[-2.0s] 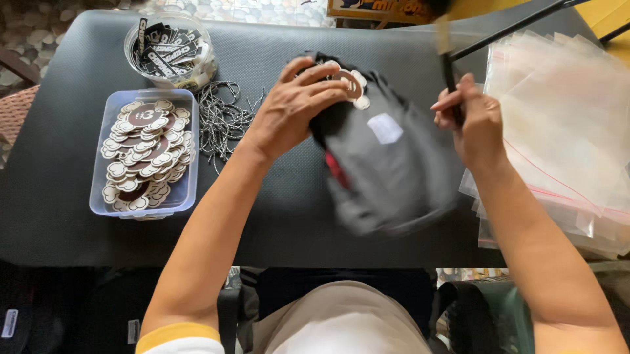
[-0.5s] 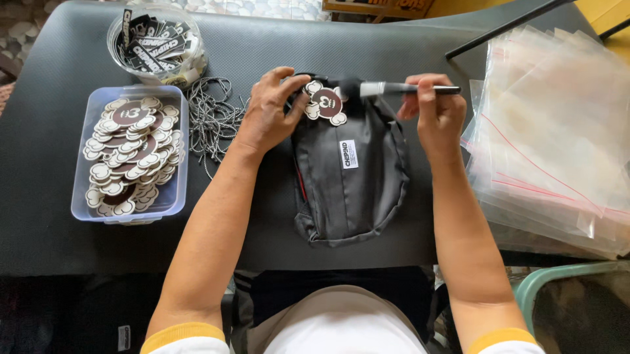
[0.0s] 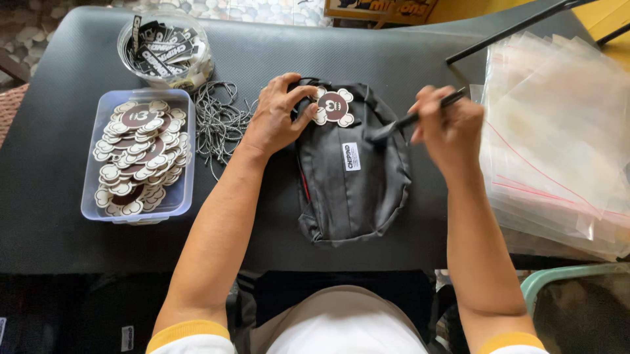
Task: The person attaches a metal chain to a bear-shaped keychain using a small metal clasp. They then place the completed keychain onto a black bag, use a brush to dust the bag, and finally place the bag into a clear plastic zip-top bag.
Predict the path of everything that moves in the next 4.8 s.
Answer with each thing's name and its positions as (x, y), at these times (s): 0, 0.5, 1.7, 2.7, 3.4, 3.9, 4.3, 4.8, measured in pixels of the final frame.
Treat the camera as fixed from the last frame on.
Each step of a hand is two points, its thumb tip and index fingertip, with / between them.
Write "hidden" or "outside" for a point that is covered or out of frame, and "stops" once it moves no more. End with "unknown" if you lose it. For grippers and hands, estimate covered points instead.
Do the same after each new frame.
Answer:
black makeup brush: (415, 117) (379, 110) (452, 98) stops
black and white logo sticker: hidden hidden hidden hidden hidden hidden (376, 152) (382, 167)
left hand: (316, 108)/(318, 92) (317, 111)/(316, 91) (318, 118)/(320, 98) (235, 36)/(234, 34) (130, 16)/(121, 22) unknown
right hand: (426, 98)/(416, 119) (391, 100)/(388, 114) (437, 113)/(444, 97) (399, 88)/(397, 106) (394, 92)/(394, 110) (395, 88)/(394, 106) (396, 90)/(395, 108) (389, 106)/(392, 110)

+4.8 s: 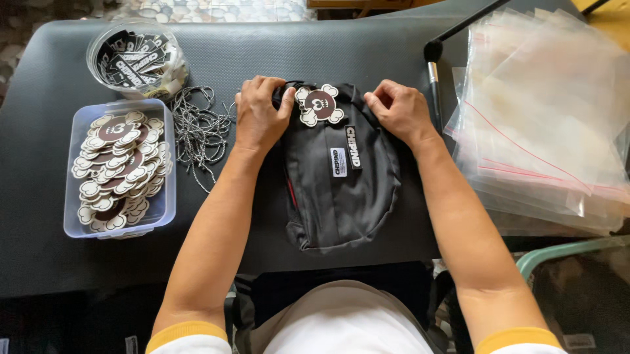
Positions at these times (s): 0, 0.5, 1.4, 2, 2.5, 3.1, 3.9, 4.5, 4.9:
clear zip-top bag: (539, 108) (539, 108) (523, 105) (367, 41) (340, 48) (344, 51) (340, 52) (333, 54) (331, 55)
left hand: (294, 90)/(284, 85) (304, 100)/(296, 93) (306, 99)/(297, 89) (276, 79)/(275, 50) (287, 80)/(282, 73) (299, 90)/(291, 80) (303, 95)/(286, 81) (292, 87)/(283, 78) (284, 88)/(278, 75)
right hand: (369, 96)/(373, 100) (483, 117)/(494, 102) (555, 69)/(565, 78) (318, 92)/(318, 88) (366, 85)/(361, 76) (372, 88)/(375, 89) (384, 88)/(377, 83) (393, 79)/(397, 79) (384, 78)/(389, 78)

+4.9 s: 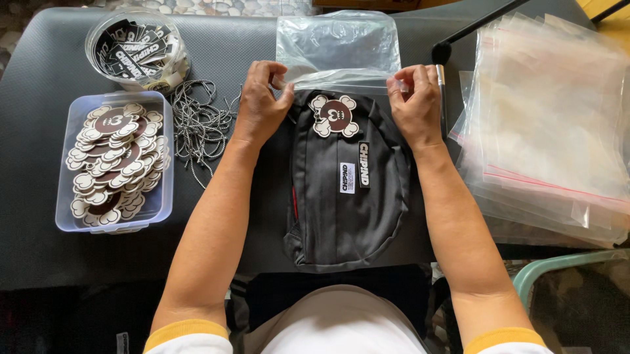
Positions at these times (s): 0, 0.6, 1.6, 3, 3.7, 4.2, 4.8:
black fabric pouch with bear tag: (348, 180) (348, 180) (348, 180) (348, 180) (345, 163) (345, 151) (346, 149)
black and white logo sticker: (364, 164) (364, 164) (364, 164) (364, 164) (361, 149) (362, 138) (360, 135)
clear zip-top bag: (339, 53) (333, 53) (331, 53) (341, 63) stops
left hand: (290, 85)/(285, 72) (285, 83)/(272, 48) (285, 87)/(279, 68) (283, 121)/(282, 112) (284, 128)/(283, 117) (283, 128)/(283, 120) (302, 127)/(286, 112)
right hand: (392, 79)/(397, 79) (385, 85)/(390, 74) (386, 84)/(389, 78) (401, 127)/(406, 123) (399, 137)/(412, 112) (390, 125)/(405, 126) (391, 125)/(405, 115)

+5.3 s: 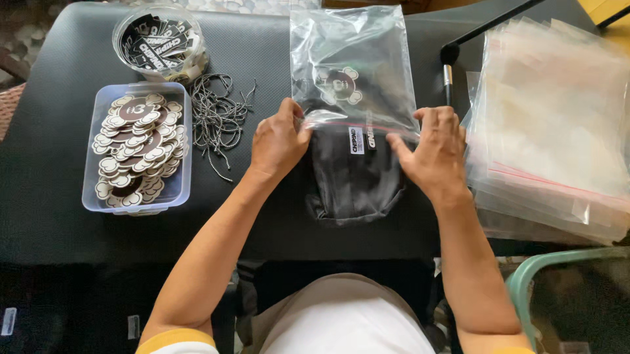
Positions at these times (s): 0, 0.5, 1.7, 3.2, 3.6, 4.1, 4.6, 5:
black fabric pouch with bear tag: (354, 143) (355, 127) (353, 84) stops
black and white logo sticker: (370, 130) (369, 112) (369, 69) (368, 77) stops
clear zip-top bag: (352, 71) (355, 74) (354, 84) (353, 93) stops
left hand: (307, 128)/(299, 120) (304, 131)/(302, 116) (301, 147)/(300, 138) (319, 155)/(322, 158) (319, 161)/(324, 161) (313, 170)/(327, 159) (339, 167)/(345, 168) (354, 172)/(352, 174)
right hand: (389, 142)/(415, 123) (363, 197)/(359, 187) (363, 138)/(364, 136) (397, 159)/(403, 156) (413, 169)/(412, 156) (422, 165)/(426, 152) (421, 168)/(420, 162) (424, 170)/(419, 164)

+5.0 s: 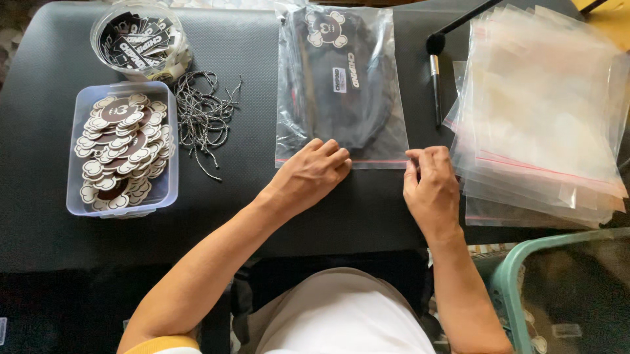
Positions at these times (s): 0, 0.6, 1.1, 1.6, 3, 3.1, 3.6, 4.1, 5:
left hand: (341, 166)/(340, 169) (341, 165)/(341, 168) (340, 165)/(340, 168) (338, 167)/(341, 168) (326, 164)/(337, 159) (314, 163)/(325, 160) (287, 161)/(294, 163) (284, 168)/(284, 165) (278, 157)/(274, 134)
right hand: (411, 162)/(407, 156) (403, 174)/(400, 164) (403, 173)/(400, 162) (399, 175)/(393, 164) (376, 177)/(376, 164) (379, 178)/(376, 163) (383, 176)/(386, 158) (394, 168)/(394, 167) (401, 161)/(409, 150)

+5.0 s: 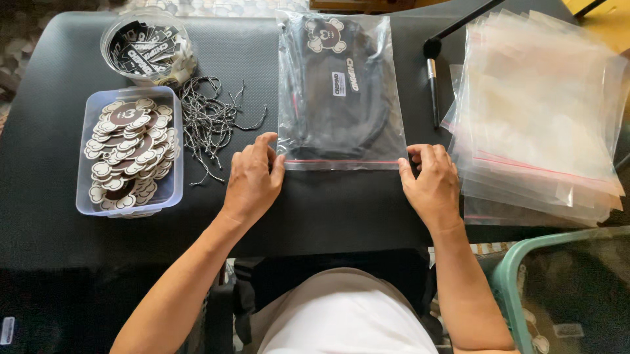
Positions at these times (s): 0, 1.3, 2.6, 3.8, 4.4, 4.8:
left hand: (281, 160)/(277, 138) (342, 167)/(346, 168) (379, 164)/(378, 166) (359, 163)/(358, 165) (350, 170)/(350, 170) (332, 168)/(331, 163)
right hand: (402, 163)/(410, 152) (404, 159)/(415, 165) (417, 152)/(411, 148) (401, 163)/(398, 162) (392, 175)/(379, 161) (391, 177)/(379, 161)

